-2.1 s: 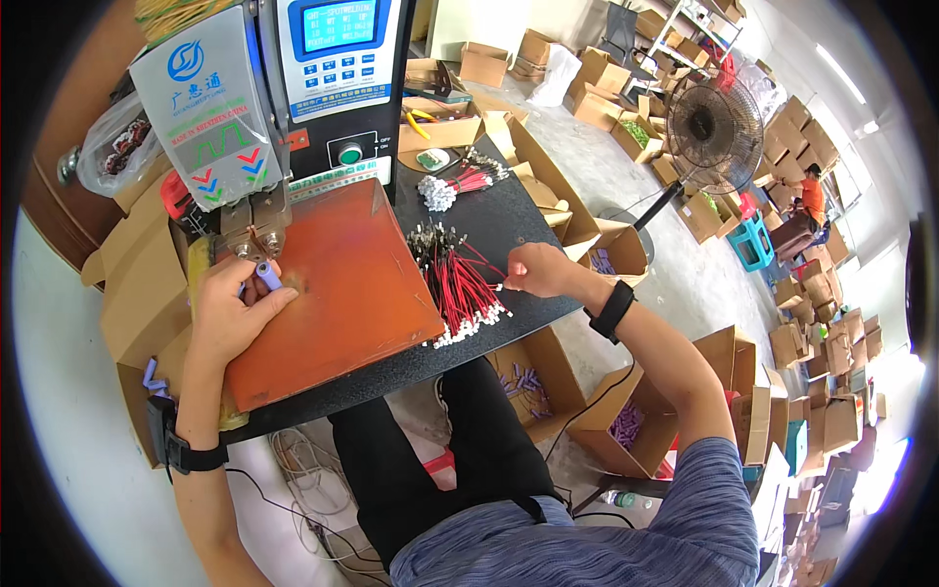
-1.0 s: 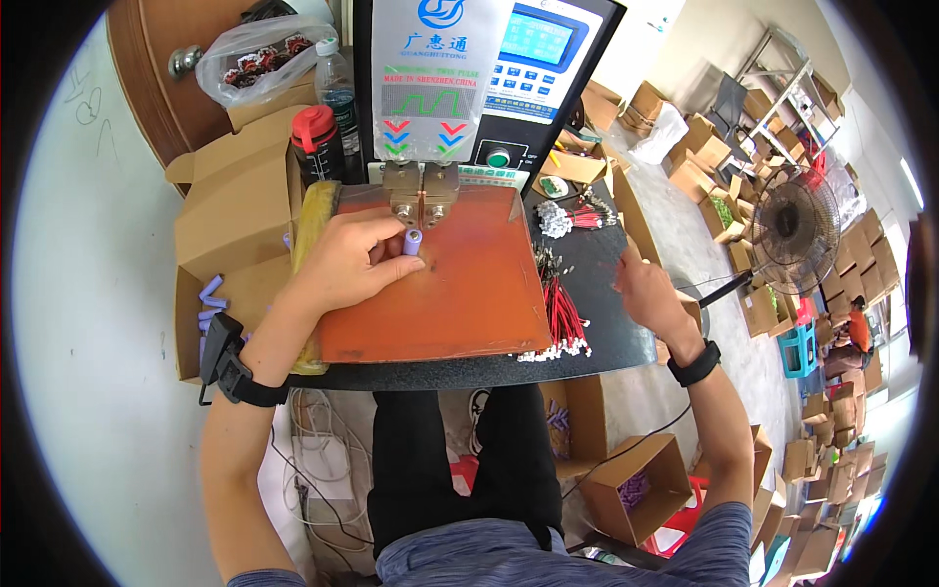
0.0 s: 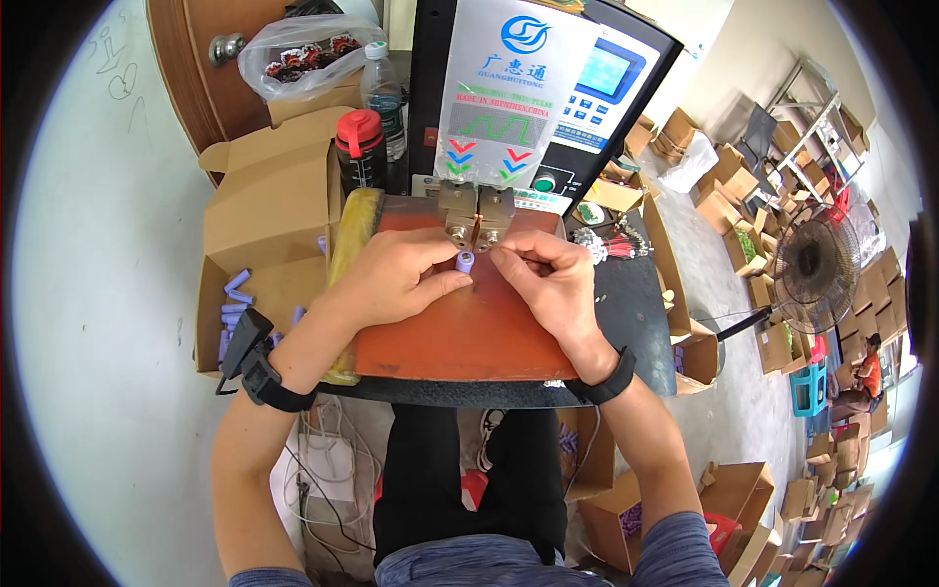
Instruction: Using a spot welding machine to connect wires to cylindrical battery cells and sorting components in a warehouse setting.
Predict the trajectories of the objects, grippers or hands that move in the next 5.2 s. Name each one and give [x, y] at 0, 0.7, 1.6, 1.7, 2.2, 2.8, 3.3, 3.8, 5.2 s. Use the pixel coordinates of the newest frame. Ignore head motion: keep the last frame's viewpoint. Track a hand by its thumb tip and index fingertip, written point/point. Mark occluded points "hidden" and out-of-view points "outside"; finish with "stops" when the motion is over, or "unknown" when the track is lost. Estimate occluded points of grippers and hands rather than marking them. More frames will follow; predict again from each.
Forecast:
purple battery cell: [465, 261] [465, 260] [416, 250] [423, 254] [419, 256] [413, 259] [459, 263] [461, 260] [392, 240]
red wire lead with white connector: [514, 255] [512, 257] [493, 249] [491, 248] [480, 243] [475, 255] [514, 265] [506, 263] hidden
left hand: [465, 285]/[459, 264] [463, 281]/[463, 258] [419, 262]/[419, 249] [415, 255]/[417, 240] [389, 243]/[395, 221] [411, 266]/[414, 254] [461, 281]/[457, 263] [465, 280]/[463, 261] [405, 261]/[404, 241]
right hand: [498, 259]/[494, 252] [492, 260]/[493, 255] [470, 264]/[486, 247] [479, 263]/[496, 244] [480, 252]/[485, 241] [478, 256]/[483, 250] [489, 260]/[487, 254] [484, 262]/[486, 258] [449, 260]/[457, 257]

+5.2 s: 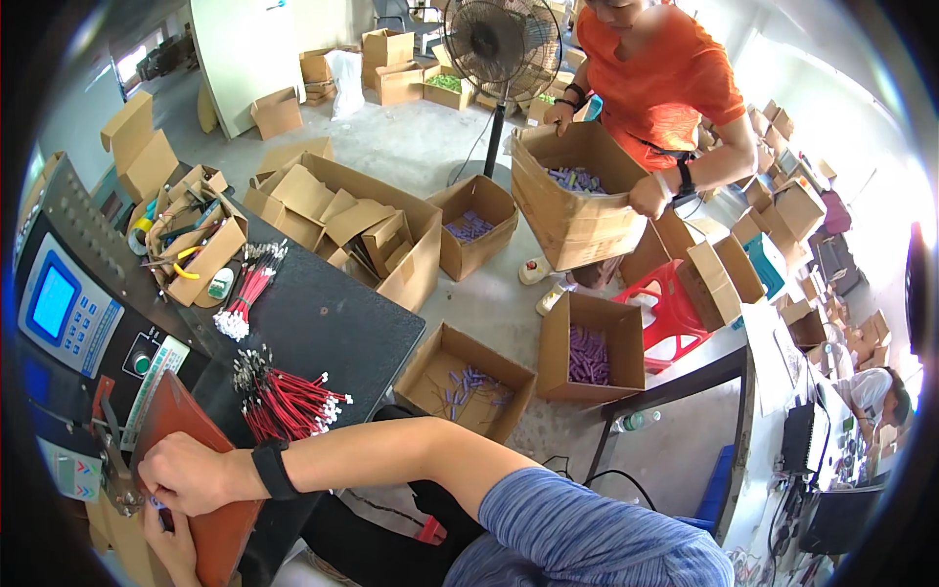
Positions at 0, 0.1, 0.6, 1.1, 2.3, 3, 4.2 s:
left hand: [172, 505]/[161, 492] [169, 510]/[156, 493] [171, 514]/[158, 518] [166, 526]/[143, 518] [164, 536]/[149, 529] [158, 539]/[137, 526] [154, 532]/[136, 522]
right hand: [165, 497]/[164, 490] [164, 501]/[162, 496] [164, 511]/[165, 503] [166, 525]/[162, 514] [165, 531]/[157, 518] [154, 535]/[150, 519] [154, 532]/[149, 521]

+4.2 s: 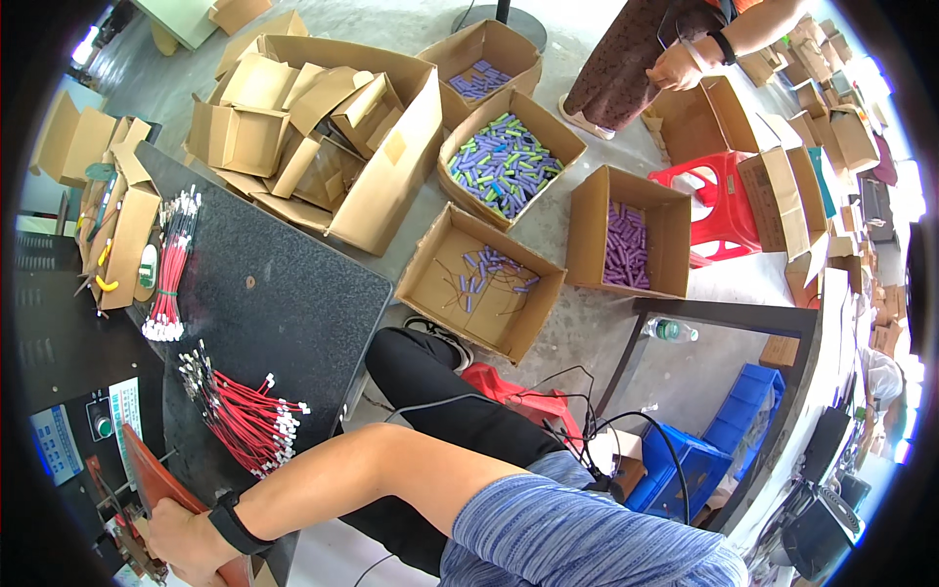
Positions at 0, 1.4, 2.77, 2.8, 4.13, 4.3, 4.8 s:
purple battery cell: hidden hidden [456, 359] [457, 354] [440, 333] hidden hidden
purple battery cell: hidden hidden hidden hidden [336, 401] [340, 399] [374, 431]
left hand: [185, 543]/[170, 535] [172, 539]/[178, 535] [227, 571]/[233, 570] [259, 586]/[262, 584] [356, 359]/[351, 362] [358, 357]/[355, 359] [404, 400]/[395, 400]
right hand: [184, 563]/[176, 551] outside/[208, 581] [452, 392]/[450, 388] [455, 386]/[453, 382] [441, 357]/[436, 350] [478, 274]/[482, 261] [434, 340]/[434, 337]

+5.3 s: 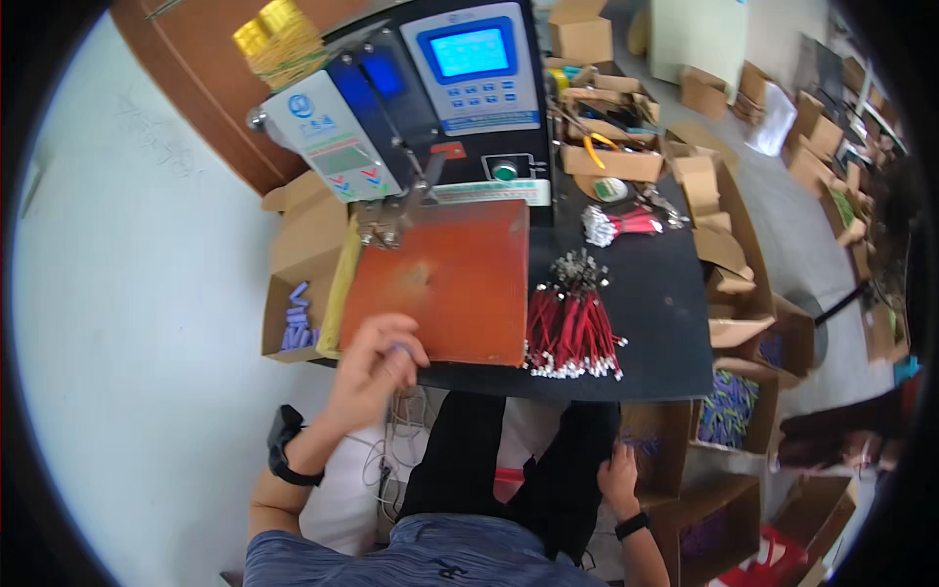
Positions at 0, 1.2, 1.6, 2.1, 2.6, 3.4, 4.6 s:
purple battery cell: [398, 352] [368, 297] [489, 432] [674, 372] [686, 381] hidden [677, 384]
handful of green and blue battery cells: hidden hidden hidden hidden [712, 423] [696, 415] [742, 402]
left hand: [406, 353]/[414, 326] [374, 295]/[386, 285] [512, 424]/[511, 418] [681, 371]/[679, 366] [692, 379]/[676, 381] [686, 366]/[680, 370] [683, 379]/[679, 375]
right hand: [606, 461]/[613, 446] [582, 445]/[604, 428] [592, 443]/[605, 431] [672, 430]/[672, 427] [700, 420]/[699, 419] [691, 408]/[690, 421] [737, 403]/[745, 395]

